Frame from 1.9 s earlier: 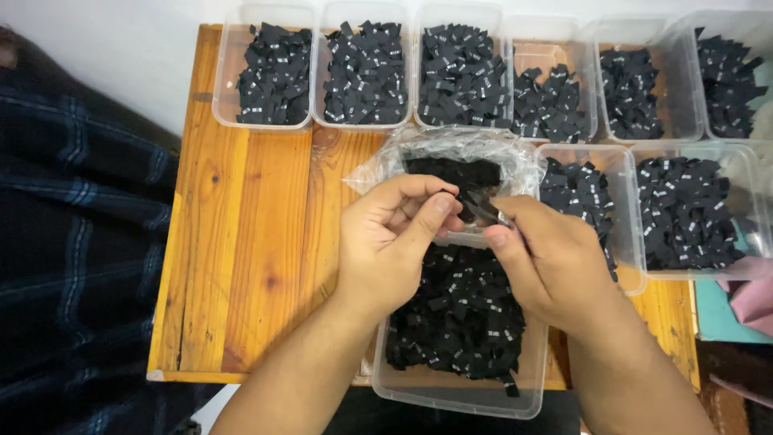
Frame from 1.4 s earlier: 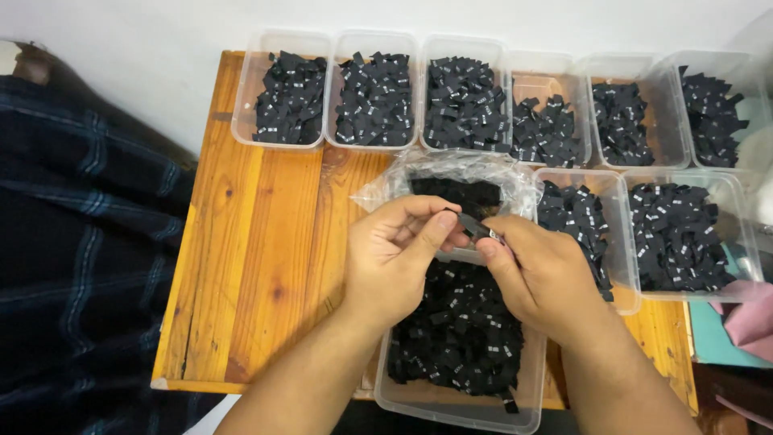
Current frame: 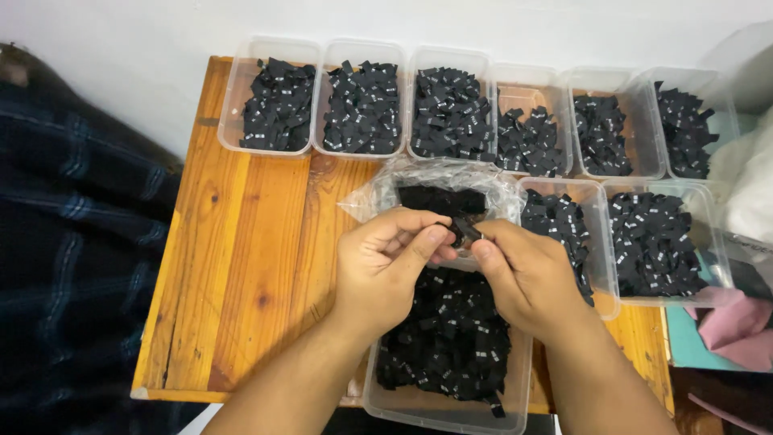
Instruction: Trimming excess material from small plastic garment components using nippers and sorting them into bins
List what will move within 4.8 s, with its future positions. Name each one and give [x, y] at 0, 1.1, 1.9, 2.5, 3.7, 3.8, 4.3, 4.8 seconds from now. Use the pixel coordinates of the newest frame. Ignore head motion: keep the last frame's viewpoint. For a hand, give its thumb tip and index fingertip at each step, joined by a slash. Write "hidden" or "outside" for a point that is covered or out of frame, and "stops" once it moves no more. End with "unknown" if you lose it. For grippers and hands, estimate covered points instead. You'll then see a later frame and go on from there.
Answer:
pink-handled thread nippers: [476, 237] [482, 243] [484, 244] [485, 247] [487, 246] [487, 246] [505, 226] [531, 235]
small black garment label: [451, 227] [453, 232] [455, 237] [458, 238] [455, 239] [456, 240] [428, 237] [421, 211]
left hand: [439, 227]/[448, 220] [446, 234]/[456, 233] [447, 237]/[454, 238] [451, 238]/[460, 240] [455, 241]/[462, 244] [455, 241]/[464, 244] [424, 218]/[455, 211] [422, 222]/[435, 182]
right hand: [484, 238]/[466, 243] [473, 249]/[464, 234] [474, 248]/[465, 240] [479, 251]/[468, 244] [477, 253]/[469, 245] [477, 253]/[469, 248] [501, 229]/[486, 223] [499, 239]/[507, 214]

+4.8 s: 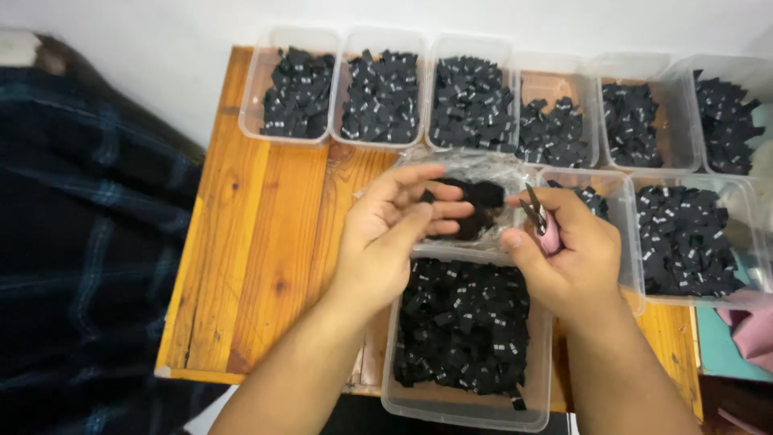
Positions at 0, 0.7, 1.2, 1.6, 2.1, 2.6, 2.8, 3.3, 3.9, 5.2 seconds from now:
pink-handled thread nippers: [541, 222] [544, 218] [533, 219] [529, 226] [523, 222] [505, 259] [499, 249] [499, 200] [482, 211] [613, 323]
left hand: [429, 208]/[442, 167] [465, 113]/[474, 101] [403, 122]/[411, 119] [396, 115]/[402, 116] [374, 106]/[378, 106] [360, 117]/[347, 148] unknown
right hand: [508, 226]/[517, 201] [513, 211]/[526, 195] [526, 213]/[520, 195] [534, 244]/[516, 199] [545, 238]/[509, 195] [484, 260]/[480, 243] [479, 258]/[475, 237] [484, 212]/[483, 189] [463, 223]/[467, 196] [598, 346]/[610, 295]

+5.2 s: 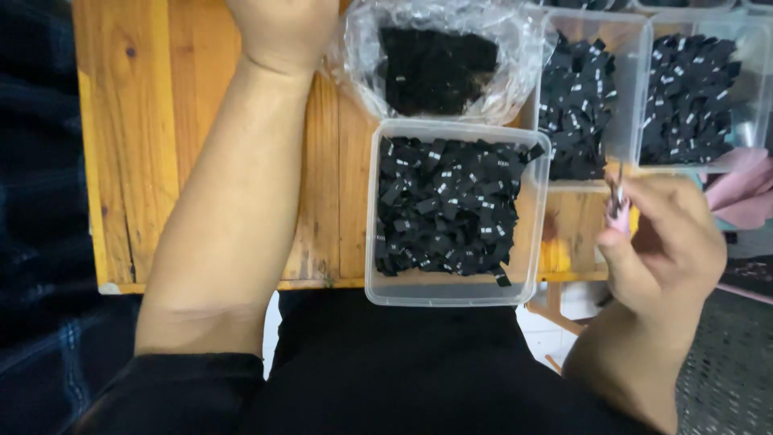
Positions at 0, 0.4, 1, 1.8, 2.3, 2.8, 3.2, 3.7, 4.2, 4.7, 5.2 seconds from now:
pink-handled thread nippers: [617, 205] [557, 230] [554, 223] [554, 221] [552, 219] [551, 220] [562, 225] [565, 236] [639, 277] [539, 214] [558, 185]
handful of black labels: hidden hidden hidden hidden [440, 227] [453, 223] [452, 226] [449, 229] [453, 228] [450, 213] [456, 207]
right hand: [598, 230]/[618, 175] [545, 237]/[559, 208] [544, 225]/[554, 201] [541, 225]/[553, 197] [542, 226]/[553, 198] [541, 227]/[551, 199] [549, 227]/[557, 204] [555, 238]/[557, 222] [589, 277]/[592, 246] [481, 221]/[491, 205] [504, 186]/[504, 193]

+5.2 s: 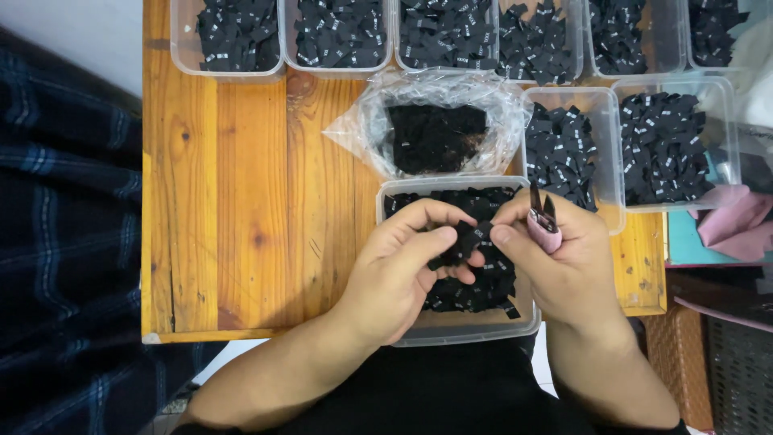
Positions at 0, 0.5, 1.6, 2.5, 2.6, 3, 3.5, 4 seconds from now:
pink-handled thread nippers: [542, 224] [567, 199] [541, 202] [540, 198] [543, 188] [527, 190] [521, 185] [506, 184]
handful of black labels: [454, 245] [432, 248] [402, 215] [392, 204] [390, 201] [404, 210] [405, 212] [399, 204]
small black garment label: [481, 232] [503, 211] [477, 208] [452, 182] [448, 173] [465, 191] [462, 190] [441, 172]
left hand: [452, 231]/[471, 225] [437, 218]/[440, 236] [455, 203]/[454, 198] [443, 192]/[446, 188] [439, 183]/[439, 180] [458, 199]/[457, 192] [462, 199]/[456, 196] [441, 182]/[440, 188]
right hand: [496, 225]/[497, 232] [522, 211]/[521, 209] [490, 217]/[486, 202] [496, 202]/[484, 189] [517, 186]/[489, 185] [481, 195]/[484, 192] [477, 188]/[480, 200] [523, 186]/[478, 180]

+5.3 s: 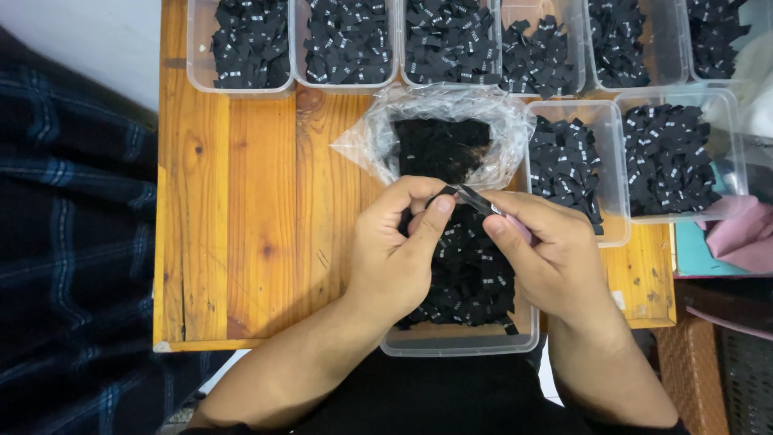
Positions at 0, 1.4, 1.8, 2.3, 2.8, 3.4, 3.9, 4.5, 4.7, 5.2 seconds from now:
pink-handled thread nippers: [495, 211] [491, 204] [526, 218] outside outside [511, 219] [478, 212] [526, 180] [523, 185] [532, 194]
handful of black labels: [406, 221] [404, 222] [425, 234] [424, 220] [432, 220] [438, 222] [435, 232] [428, 233] [417, 219] [418, 225]
small black garment label: [446, 193] [446, 192] [475, 216] hidden hidden hidden hidden hidden hidden hidden
left hand: [448, 200]/[453, 199] [449, 200]/[456, 199] [479, 226]/[481, 224] [420, 200]/[450, 186] [412, 203]/[466, 176] [440, 220]/[467, 183] [438, 204]/[468, 181] [441, 201]/[466, 202] [458, 206]/[464, 205] [467, 213]/[466, 216]
right hand: [488, 219]/[474, 194] [495, 210]/[474, 192] [487, 218]/[487, 209] [735, 59]/[735, 72] [762, 32]/[758, 42] [482, 223]/[461, 200] [460, 215]/[452, 199] [472, 194]/[478, 192] [466, 198]/[474, 196] [481, 204]/[477, 194]

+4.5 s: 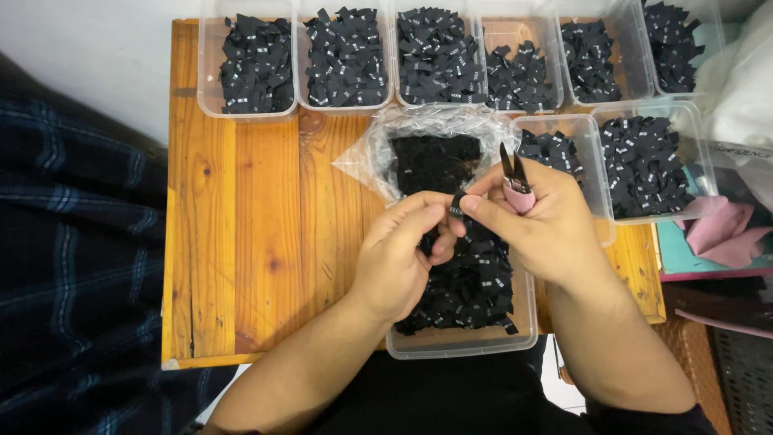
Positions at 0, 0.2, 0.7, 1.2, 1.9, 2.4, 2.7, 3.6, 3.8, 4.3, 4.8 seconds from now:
pink-handled thread nippers: [516, 186] [514, 190] [523, 198] [517, 208] [523, 209] [529, 210] [504, 220] [465, 218] stops
handful of black labels: [429, 239] [419, 226] [420, 231] [419, 229] [418, 226] [419, 230] [412, 222] [404, 220] stops
left hand: [440, 209]/[463, 209] [456, 212]/[461, 212] [465, 218]/[464, 221] [447, 209]/[460, 213] [463, 215]/[460, 205] [471, 217]/[468, 202] [453, 206]/[455, 195] [438, 198]/[443, 193] stops
right hand: [467, 201]/[473, 199] [463, 205]/[469, 203] [477, 210]/[473, 201] [469, 213]/[469, 203] [472, 217]/[476, 200] [471, 211]/[476, 202] [517, 207]/[468, 208] [468, 221]/[463, 241] stops

